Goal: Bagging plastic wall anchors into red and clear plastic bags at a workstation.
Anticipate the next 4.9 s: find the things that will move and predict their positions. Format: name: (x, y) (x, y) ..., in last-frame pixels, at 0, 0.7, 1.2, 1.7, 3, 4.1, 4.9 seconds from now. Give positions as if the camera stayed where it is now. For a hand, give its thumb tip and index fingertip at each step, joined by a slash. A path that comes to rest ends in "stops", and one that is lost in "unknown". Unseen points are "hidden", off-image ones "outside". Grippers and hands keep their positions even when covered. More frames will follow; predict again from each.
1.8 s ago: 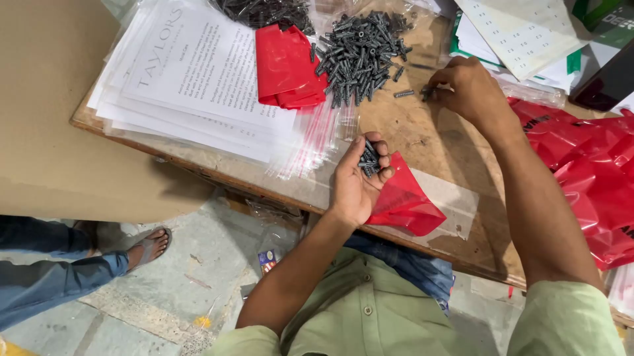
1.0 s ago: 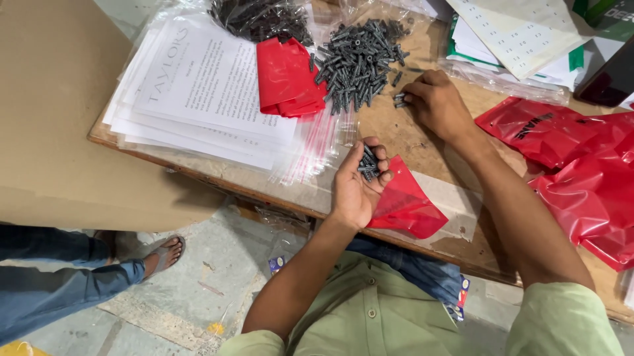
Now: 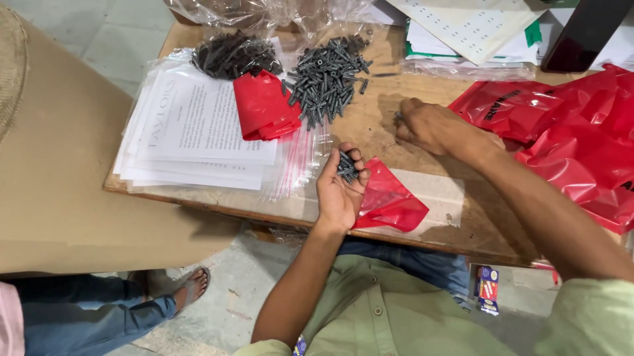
red plastic bag: (390, 201) (390, 201) (390, 201) (435, 181) (418, 148) (427, 137) (449, 151)
handful of gray wall anchors: (347, 166) (381, 141) (445, 126) (495, 155) (457, 172) hidden hidden
left hand: (333, 150)/(346, 148) (364, 129)/(378, 121) (426, 101)/(454, 82) (446, 190)/(438, 173) (462, 176)/(465, 155) (446, 155)/(445, 140) (443, 142)/(445, 127)
right hand: (399, 128)/(410, 117) (429, 106)/(411, 108) (457, 115)/(435, 106) (517, 135)/(495, 132) (465, 149)/(451, 147) (503, 102)/(439, 117) (444, 182)/(446, 160)

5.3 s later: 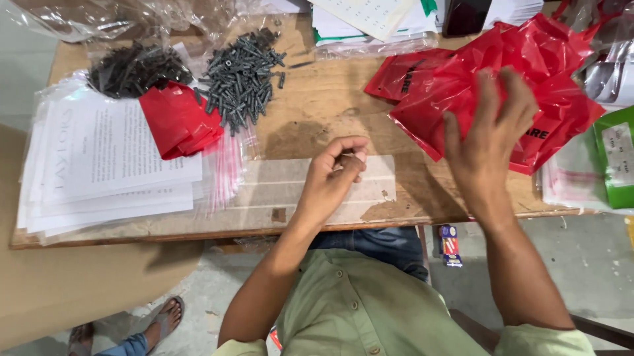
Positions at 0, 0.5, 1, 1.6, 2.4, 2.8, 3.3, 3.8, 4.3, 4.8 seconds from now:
red plastic bag: (444, 109) (429, 121) stops
handful of gray wall anchors: hidden hidden hidden (315, 149) (321, 160) (326, 164) (332, 166) (330, 167) (316, 168) (329, 170)
left hand: (364, 158)/(367, 143) (313, 174)/(314, 163) (295, 181)/(295, 171) (319, 174)/(300, 144) (318, 177)/(307, 143) (321, 190)/(309, 144) (315, 187)/(309, 149) (316, 189)/(310, 151) (296, 175)/(287, 144) (276, 170)/(266, 151)
right hand: (449, 121)/(470, 86) (319, 140)/(314, 120) (260, 140)/(247, 125) (332, 151)/(315, 121) (340, 173)/(324, 137) (358, 184)/(339, 138) (361, 181)/(342, 139) (352, 185)/(333, 143) (329, 194)/(324, 138) (336, 177)/(331, 167)

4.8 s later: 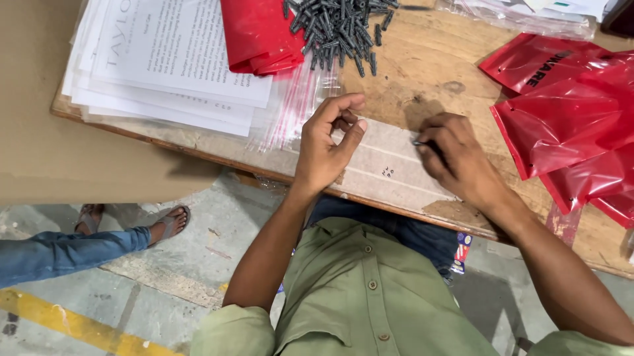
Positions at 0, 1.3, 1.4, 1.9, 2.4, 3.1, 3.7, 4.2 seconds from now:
handful of gray wall anchors: (421, 143) (450, 140) (447, 149) stops
left hand: (364, 124)/(362, 97) (371, 126)/(373, 103) (369, 128)/(371, 105) (368, 129)/(367, 107) (369, 130)/(369, 107) (367, 127)/(367, 106) (349, 110)/(359, 79) (359, 84)/(377, 70)
right hand: (422, 153)/(422, 141) (440, 135)/(446, 105) (412, 103)/(415, 71) (379, 99)/(372, 71) (384, 80)/(367, 64) (389, 88)/(377, 74) (400, 102)/(386, 69) (392, 110)/(386, 91)

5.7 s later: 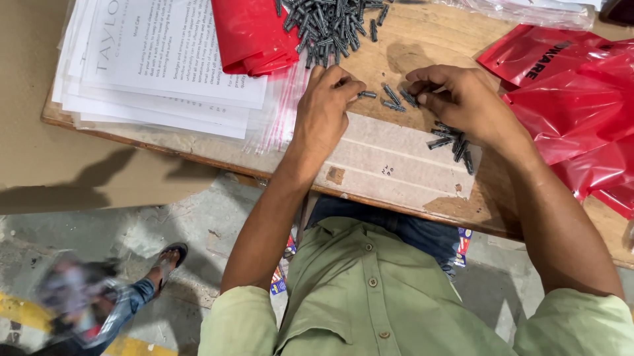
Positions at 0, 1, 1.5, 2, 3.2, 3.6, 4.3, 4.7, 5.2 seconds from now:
handful of gray wall anchors: (453, 143) (453, 143) (453, 143) (453, 143) (453, 143) (453, 143) (453, 143) (434, 138) hidden
left hand: (345, 100)/(363, 85) (339, 99)/(367, 84) (337, 91)/(356, 67) (307, 66)/(320, 42) (316, 66)/(329, 42) (319, 59)/(331, 42) (324, 61)/(338, 44) (327, 59)/(339, 42) (339, 61)/(351, 42)
right hand: (422, 99)/(410, 77) (412, 96)/(394, 74) (378, 118)/(366, 105) (381, 65)/(377, 48) (393, 29)/(385, 11) (404, 32)/(402, 21) (459, 135)/(463, 92) (417, 161)/(410, 134) (418, 150)/(435, 143)

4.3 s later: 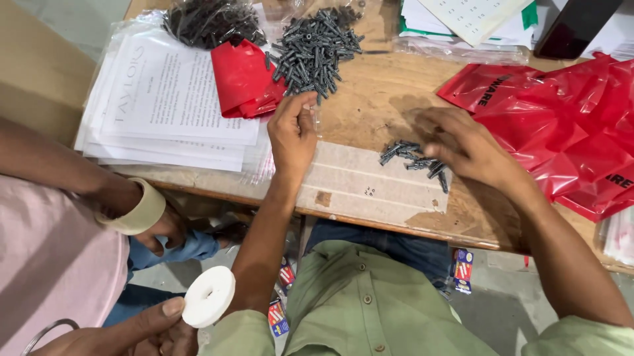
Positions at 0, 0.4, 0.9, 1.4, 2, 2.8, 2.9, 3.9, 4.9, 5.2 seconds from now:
handful of gray wall anchors: (416, 158) (395, 156) hidden hidden (477, 137) (438, 148) (433, 147) (414, 150) (487, 182) (481, 190)
red plastic bag: hidden hidden hidden hidden hidden hidden hidden (209, 67) (417, 142) (421, 137)
left hand: (304, 106)/(313, 92) (306, 104)/(313, 90) (315, 105)/(323, 90) (331, 116)/(343, 103) (423, 168)/(422, 155) (428, 145)/(423, 136) (426, 142)/(416, 120) (218, 80)/(216, 83) (435, 168)/(416, 157) (430, 159)/(419, 167)
right hand: (426, 156)/(423, 120) (393, 181)/(384, 159) (392, 172)/(406, 164) (384, 147)/(395, 145) (494, 99)/(480, 113) (455, 122)/(440, 119) (451, 125)/(434, 121) (434, 124)/(425, 125) (506, 157)/(484, 146) (496, 163)/(469, 155)

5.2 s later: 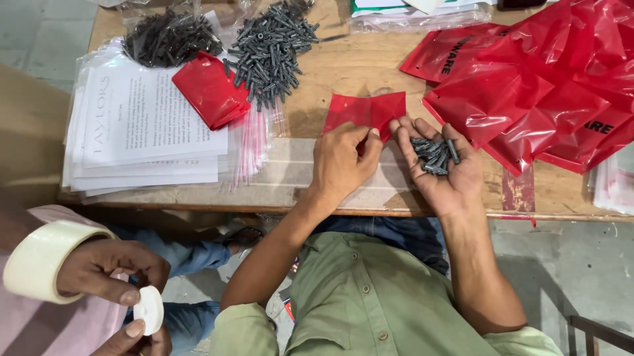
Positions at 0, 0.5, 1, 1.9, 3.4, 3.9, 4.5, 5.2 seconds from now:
handful of gray wall anchors: (434, 155) (424, 157) (431, 157) (404, 155) (396, 127) (404, 115) (402, 117) (392, 110)
red plastic bag: (365, 114) (340, 114) (335, 113) (354, 107) (357, 85) (370, 88) (369, 88) (348, 87)
left hand: (377, 133)/(370, 143) (384, 138)/(382, 133) (361, 153)/(353, 136) (378, 139)/(374, 132) (386, 109)/(385, 99) (394, 119)/(393, 102) (404, 120)/(400, 99) (380, 112)/(373, 86)
right hand: (448, 125)/(419, 123) (436, 129)/(404, 127) (443, 131)/(411, 125) (414, 130)/(396, 129) (406, 105)/(396, 106) (418, 97)/(406, 93) (411, 97)/(397, 96) (399, 87)/(389, 86)

